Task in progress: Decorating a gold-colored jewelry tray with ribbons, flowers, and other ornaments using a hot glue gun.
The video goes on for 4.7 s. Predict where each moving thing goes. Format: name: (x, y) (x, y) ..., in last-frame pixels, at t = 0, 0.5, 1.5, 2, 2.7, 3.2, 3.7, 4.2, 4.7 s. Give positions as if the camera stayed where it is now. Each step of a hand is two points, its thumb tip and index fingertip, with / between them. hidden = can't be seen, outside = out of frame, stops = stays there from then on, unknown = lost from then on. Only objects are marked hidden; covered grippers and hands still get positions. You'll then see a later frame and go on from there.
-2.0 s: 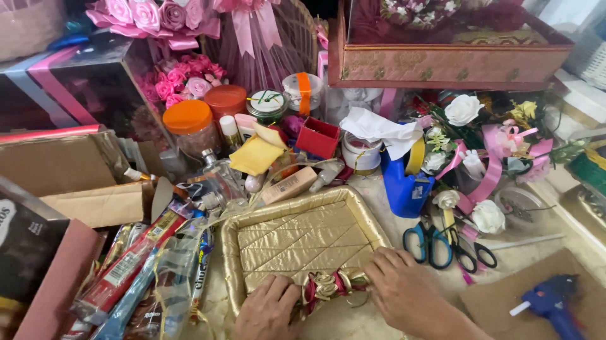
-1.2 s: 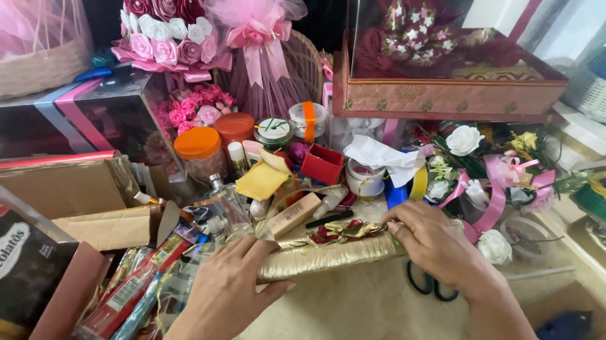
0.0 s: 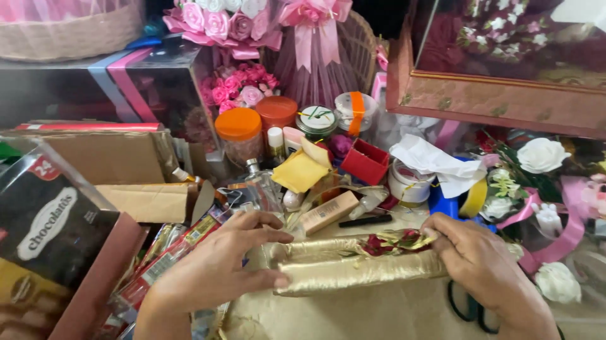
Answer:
gold fabric tray with ribbon flowers: (358, 264) (382, 262) (378, 242) (380, 230) (375, 224) (365, 259) (366, 284) (364, 286) (361, 285)
left hand: (286, 271)/(294, 242) (297, 300)/(318, 261) (317, 263)/(313, 228) (305, 237)/(303, 210) (290, 234)/(290, 207) (289, 304)/(286, 262) outside/(287, 313) stops
right hand: (432, 240)/(425, 235) (455, 220)/(451, 226) (457, 217)/(451, 214) (458, 232)/(457, 200) (452, 237)/(459, 196) (439, 268)/(443, 229) (472, 335)/(473, 319) outside outside

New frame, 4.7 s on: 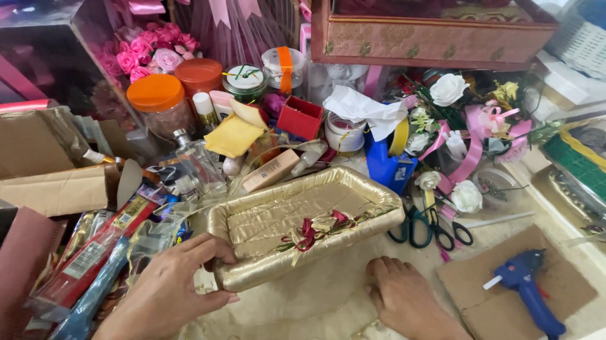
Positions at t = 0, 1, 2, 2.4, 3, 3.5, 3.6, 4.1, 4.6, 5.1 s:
gold fabric tray with ribbon flowers: (301, 227) (301, 229) (307, 220) (308, 216) (309, 216) (307, 219) (307, 218) (303, 219) (303, 219) (294, 222)
sheer gold-edged ribbon: (153, 244) (377, 269) (337, 265) (334, 261) (327, 274) (325, 263) (326, 262) (321, 262) (320, 264) (311, 269)
left hand: (234, 298)/(233, 266) (234, 296)/(233, 266) (233, 286)/(196, 274) (271, 293)/(265, 286) (277, 320)/(274, 316) (250, 294)/(250, 292) (250, 293)/(249, 293) (247, 287)/(246, 293) (257, 297)/(220, 244) (245, 297)/(233, 266)
right hand: (370, 288)/(370, 277) (399, 254)/(396, 255) (398, 220)/(398, 186) (396, 214)/(400, 185) (396, 215)/(400, 187) (396, 215)/(401, 187) (396, 215)/(401, 186) (393, 214)/(398, 186) (393, 213)/(395, 187) (388, 216)/(389, 183)

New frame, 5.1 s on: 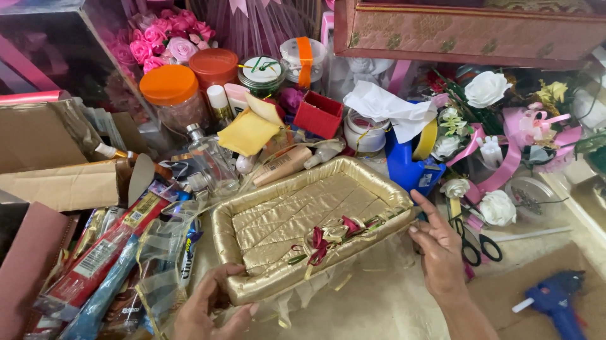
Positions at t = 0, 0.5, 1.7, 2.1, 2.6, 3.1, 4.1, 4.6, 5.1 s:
gold fabric tray with ribbon flowers: (311, 229) (315, 227) (317, 229) (312, 232) (302, 246) (311, 230) stops
sheer gold-edged ribbon: (327, 280) (327, 281) (332, 287) (164, 267) (164, 267) (161, 261) (164, 255) (157, 262) (157, 263)
left hand: (257, 306)/(246, 272) (260, 307)/(246, 269) (262, 315)/(254, 284) (269, 326)/(250, 283) (269, 313)/(251, 286) (272, 308)/(251, 283) (269, 312)/(257, 286) (266, 314)/(229, 246) (263, 314)/(221, 247)
right hand: (412, 228)/(415, 192) (413, 227)/(415, 190) (420, 237)/(421, 204) (440, 286)/(430, 280) (271, 223)/(256, 216) (368, 171)/(350, 166) (377, 163)/(372, 157) (380, 191)/(383, 191) (385, 270)/(382, 249)

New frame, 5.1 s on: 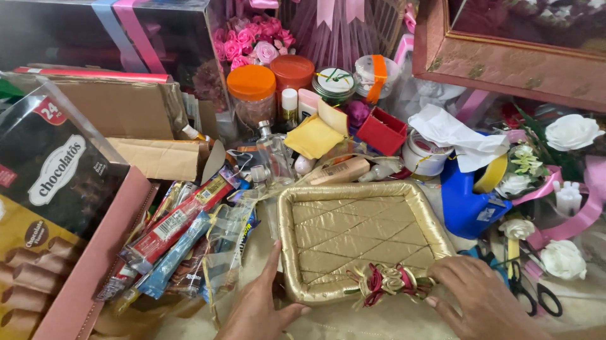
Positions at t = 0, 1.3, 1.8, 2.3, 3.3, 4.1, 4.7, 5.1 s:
gold fabric tray with ribbon flowers: (362, 241) (387, 207) (386, 215) (392, 227) (456, 236) (444, 231) (483, 218) (479, 213)
left hand: (308, 309)/(276, 238) (359, 222)/(354, 190) (355, 240)/(343, 202) (360, 253)/(344, 215) (338, 240)/(335, 197) (344, 267)/(341, 188) (424, 238)/(431, 180) (420, 233)/(430, 176)
right hand: (430, 295)/(428, 274) (453, 188)/(459, 197) (456, 198)/(456, 205) (464, 209)/(455, 206) (566, 268)/(574, 222) (509, 257)/(505, 220) (561, 274)/outside (512, 253)/(604, 217)

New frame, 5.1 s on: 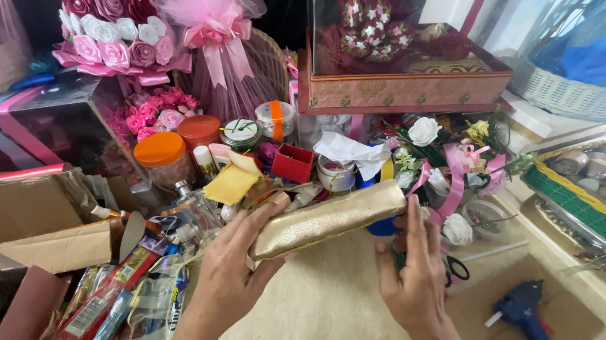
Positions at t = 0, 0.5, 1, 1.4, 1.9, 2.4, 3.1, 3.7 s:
gold fabric tray with ribbon flowers: (328, 221) (336, 202) (342, 191) (338, 193) (320, 199) (345, 193) (319, 199) (322, 225)
left hand: (289, 250)/(284, 202) (321, 228)/(321, 185) (337, 199)/(351, 180) (348, 196)/(354, 182) (366, 187)/(370, 171) (343, 215)/(345, 163) (266, 228)/(259, 178) (269, 255)/(264, 203)
right hand: (381, 243)/(423, 197) (382, 204)/(381, 167) (384, 193)/(376, 160) (384, 194)/(374, 160) (385, 203)/(382, 161) (393, 198)/(378, 165) (376, 195)/(373, 158) (535, 282)/(543, 247)

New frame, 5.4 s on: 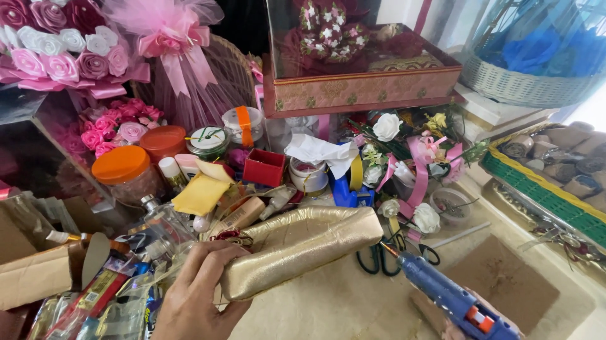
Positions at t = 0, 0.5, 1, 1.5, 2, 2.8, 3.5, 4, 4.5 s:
gold fabric tray with ribbon flowers: (301, 247) (299, 248) (301, 247) (298, 248) (297, 248) (296, 249) (294, 249) (290, 234) (288, 229)
blue hot glue gun: hidden (452, 294) (450, 297) (448, 294) (442, 299) (439, 299) (433, 300) (444, 288) (422, 269)
left hand: (244, 292)/(248, 251) (243, 296)/(247, 254) (245, 297)/(248, 253) (243, 299)/(247, 253) (243, 295)/(245, 253) (242, 297)/(243, 253) (242, 291)/(240, 249) (238, 264)/(229, 228) (235, 260)/(226, 222)

